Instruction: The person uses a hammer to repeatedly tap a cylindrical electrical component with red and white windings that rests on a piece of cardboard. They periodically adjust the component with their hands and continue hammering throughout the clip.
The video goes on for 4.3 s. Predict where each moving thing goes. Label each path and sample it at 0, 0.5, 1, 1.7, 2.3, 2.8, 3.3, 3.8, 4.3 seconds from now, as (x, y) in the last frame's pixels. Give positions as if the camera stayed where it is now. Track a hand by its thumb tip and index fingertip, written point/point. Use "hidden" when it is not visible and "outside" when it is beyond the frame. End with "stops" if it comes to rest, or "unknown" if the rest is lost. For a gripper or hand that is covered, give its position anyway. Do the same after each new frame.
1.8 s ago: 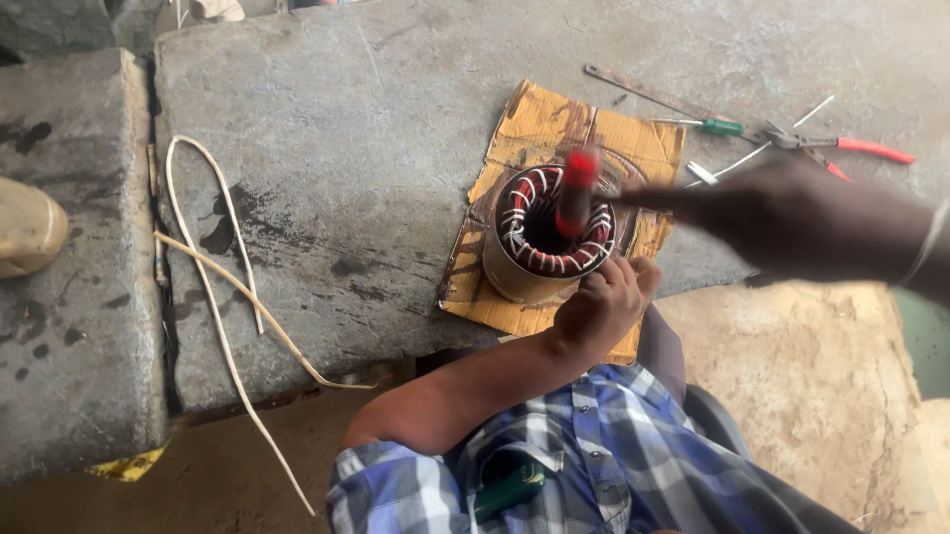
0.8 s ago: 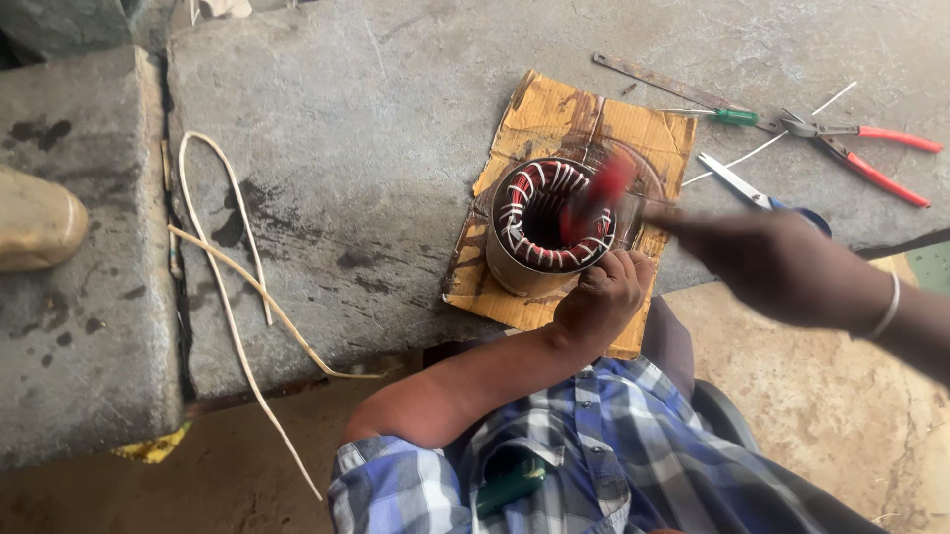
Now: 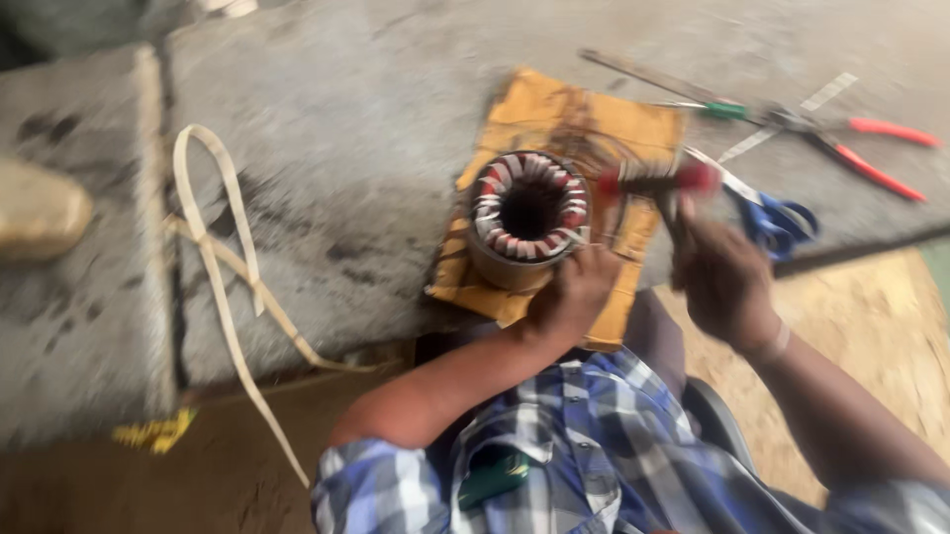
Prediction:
red-tipped hammer: (671, 212) (633, 185) stops
green-handled screwdriver: (710, 108) (710, 108) (738, 82) (687, 263) (654, 261) (608, 262) (651, 236) (688, 215) (698, 158)
cylindrical stator with red and white windings: (530, 220) (509, 223) (530, 214) (551, 231) (561, 243) (557, 227) (553, 220) (541, 220) (525, 214)
white lacing string: (580, 237) (568, 253) (583, 243) (608, 263) (616, 277) (613, 256) (608, 256) (600, 251) (598, 238)
left hand: (592, 268)/(585, 259) (587, 294)/(593, 277) (593, 295)/(597, 275) (602, 309)/(609, 293) (603, 321)/(614, 304) (602, 307)/(608, 291) (600, 306)/(607, 286) (590, 297)/(595, 284) (622, 309)/(632, 271)
right hand: (682, 252)/(674, 201) (787, 119)/(785, 102) (725, 93)/(752, 79) (900, 208)/(786, 275) (803, 228)/(707, 256) (704, 196)/(687, 244) (689, 177)/(653, 217) (822, 136)/(750, 181) (598, 231)/(597, 202)

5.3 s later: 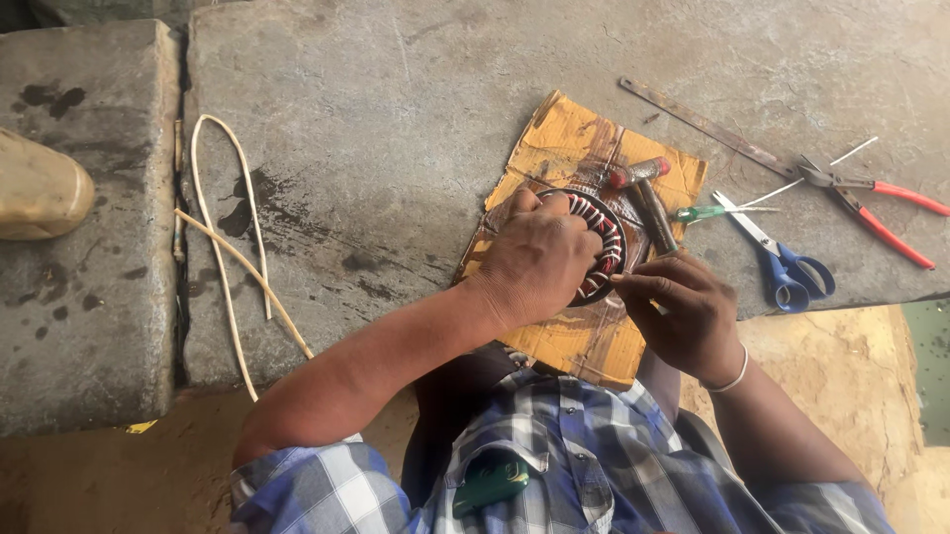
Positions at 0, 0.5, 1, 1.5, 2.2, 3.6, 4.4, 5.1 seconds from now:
red-tipped hammer: (653, 217) (653, 217) (653, 217) (653, 217) (653, 217) (653, 217) (753, 274) (699, 306)
white lacing string: (616, 277) (612, 284) (611, 276) (598, 266) (580, 255) (635, 209) (636, 233) (624, 227)
left hand: (587, 257)/(581, 258) (586, 257)/(585, 254) (602, 257)/(601, 241) (591, 281)/(611, 234) (570, 242)/(581, 219) (610, 236)/(615, 245) (597, 238)/(609, 231) (591, 226)/(605, 212)
right hand: (618, 288)/(618, 280) (618, 286)/(616, 279) (616, 296)/(612, 284) (616, 296)/(608, 283) (615, 303)/(599, 281) (691, 207)/(687, 192) (768, 315)/(750, 280) (702, 335)/(698, 301)

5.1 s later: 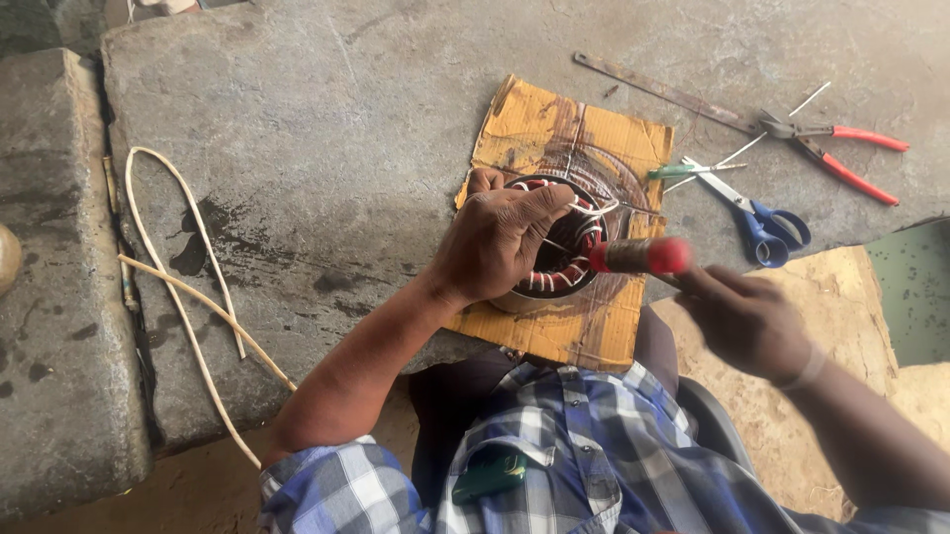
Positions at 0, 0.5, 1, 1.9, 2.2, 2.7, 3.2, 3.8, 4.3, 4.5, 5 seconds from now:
red-tipped hammer: (675, 276) (662, 252) (665, 249) (753, 226) (631, 210) (609, 138) (581, 208) (629, 215) (690, 228) (699, 235) (686, 172)
cylindrical stator with red and white windings: (552, 245) (548, 245) (539, 245) (554, 255) (544, 232) (560, 243) (565, 243) (559, 240) (541, 238) (535, 237) (530, 237)
white lacing string: (592, 211) (583, 200) (569, 190) (599, 226) (607, 235) (639, 211) (636, 252) (614, 247) (596, 244) (589, 243) (584, 238)
left hand: (560, 214)/(571, 198) (556, 198)/(563, 182) (548, 186)/(553, 173) (583, 181)/(608, 163) (682, 242)/(677, 239) (686, 260)/(679, 249) (685, 257)/(675, 243) (668, 257)/(660, 243) (648, 256)/(639, 253) (642, 255)/(639, 253) (657, 259)/(653, 249)
right hand: (682, 305)/(674, 272) (700, 298)/(675, 255) (704, 279)/(677, 250) (737, 237)/(739, 216) (718, 240)/(664, 204) (657, 188)/(560, 159) (671, 231)/(573, 202) (719, 238)/(634, 211) (697, 263)/(669, 231) (690, 265)/(676, 240) (690, 213)/(690, 169)

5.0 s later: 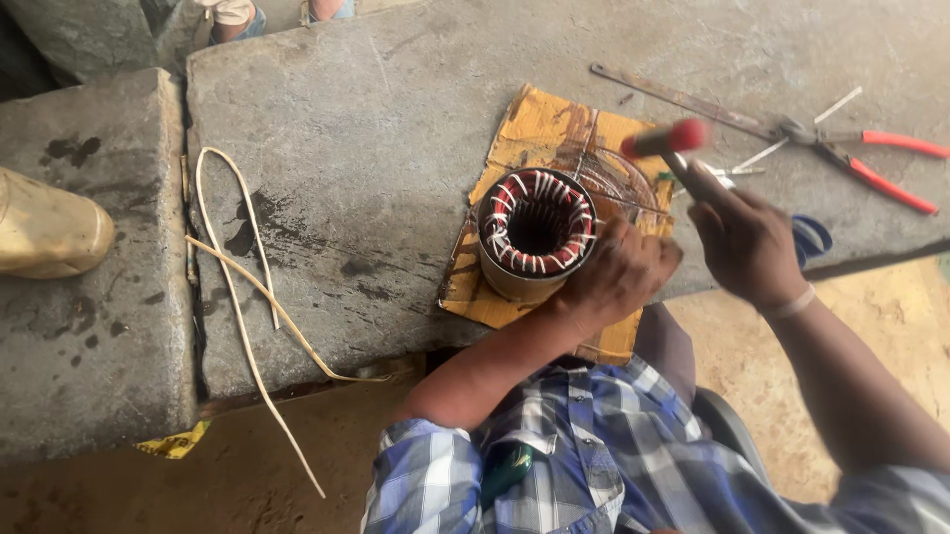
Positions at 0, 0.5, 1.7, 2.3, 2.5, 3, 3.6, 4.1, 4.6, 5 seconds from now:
red-tipped hammer: (686, 174) (694, 212) (694, 212) (694, 212) (694, 212) (694, 212) (694, 212) (694, 212) (694, 212) (679, 201)
cylindrical stator with red and white windings: (536, 234) (547, 234) (511, 221) (531, 229) stops
white lacing string: (588, 237) (561, 213) (641, 293) (626, 305) (616, 298) (575, 240) (530, 212) (561, 209) (595, 206) (591, 227)
left hand: (658, 259)/(656, 249) (543, 191)/(549, 181) (599, 226)/(613, 185) (559, 235)/(554, 231) (558, 234)/(552, 228) (572, 241)/(574, 217) (503, 130)/(527, 116) (610, 206)/(658, 108) (586, 219)/(592, 228) (561, 229)/(561, 230)
right hand: (690, 214)/(687, 169) (606, 147)/(540, 141) (596, 269)/(596, 259) (585, 273)/(595, 270) (589, 271)/(595, 268) (597, 266)/(588, 270) (603, 322)/(594, 257) (559, 245)/(560, 200) (620, 193)/(607, 191) (672, 229)/(688, 197)

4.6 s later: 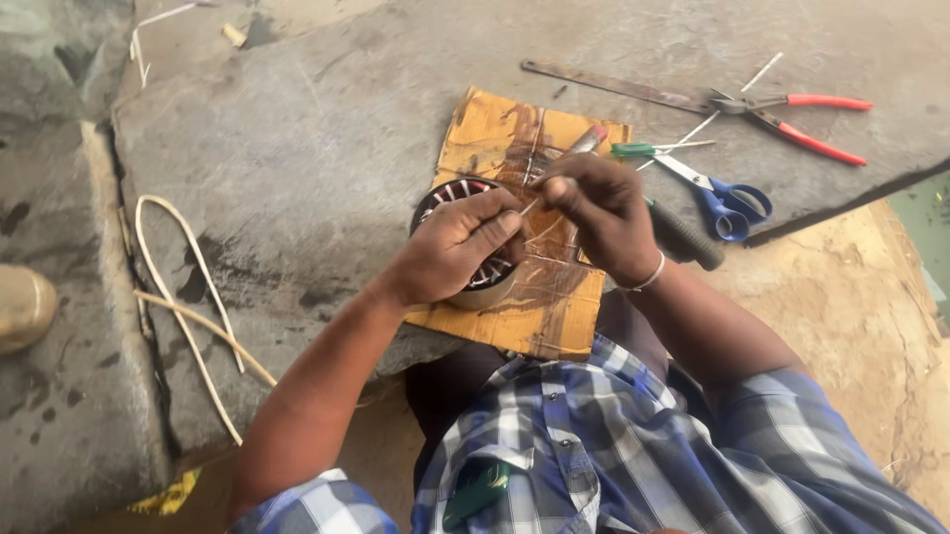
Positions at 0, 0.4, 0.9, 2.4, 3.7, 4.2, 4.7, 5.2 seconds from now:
red-tipped hammer: (653, 218) (621, 184) (654, 234) (607, 264) (594, 127) (516, 214) (539, 224) (587, 141)
cylindrical stator with red and white windings: (466, 242) (476, 238) (477, 237) (475, 239) (492, 242) (487, 240) (494, 240) (496, 240)
white lacing string: (528, 206) (531, 225) (526, 222) (506, 195) (559, 244) (556, 245) (560, 245) (564, 245)
left hand: (520, 221)/(530, 228) (503, 231)/(503, 232) (494, 225)/(506, 222) (484, 207)/(497, 192) (593, 252)/(582, 250) (587, 245)/(571, 246) (592, 253)/(575, 249) (583, 259)/(569, 250)
right hand: (550, 190)/(539, 189) (617, 212)/(628, 179) (637, 267)/(631, 232) (618, 280)/(606, 261) (621, 212)/(566, 170) (591, 235)/(505, 219) (606, 229)/(542, 216) (638, 212)/(590, 182)

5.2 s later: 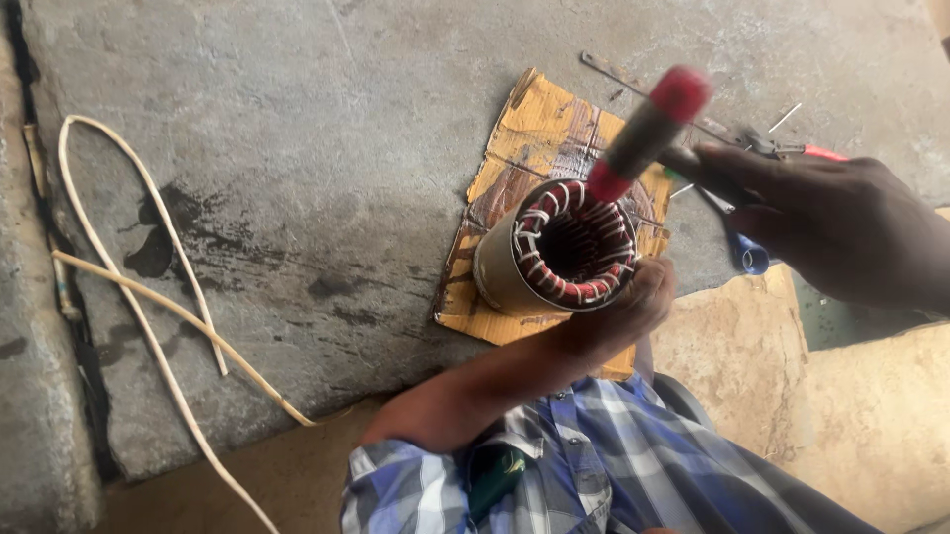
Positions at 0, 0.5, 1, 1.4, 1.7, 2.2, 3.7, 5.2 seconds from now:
red-tipped hammer: (683, 160) (660, 231) (662, 256) (669, 283) (715, 265) (651, 210) (656, 233) hidden
cylindrical stator with red and white windings: (560, 248) (552, 244) (547, 242) (544, 238) (546, 238) (546, 240) (590, 253) (592, 257)
white lacing string: (626, 263) hidden hidden hidden (605, 250) (609, 248) hidden (634, 273)
left hand: (645, 280)/(633, 269) (626, 280)/(618, 270) (630, 277)/(623, 267) (628, 276)/(621, 272) (628, 277)/(626, 261) (621, 280)/(616, 268) (698, 314)/(699, 315) (588, 240)/(580, 234)
right hand: (745, 247)/(688, 205) (706, 273)/(652, 213) (711, 301)/(677, 249) (682, 309)/(680, 285) (704, 298)/(697, 264) (698, 268)/(662, 214) (654, 252)/(656, 215) (633, 278)/(630, 279)

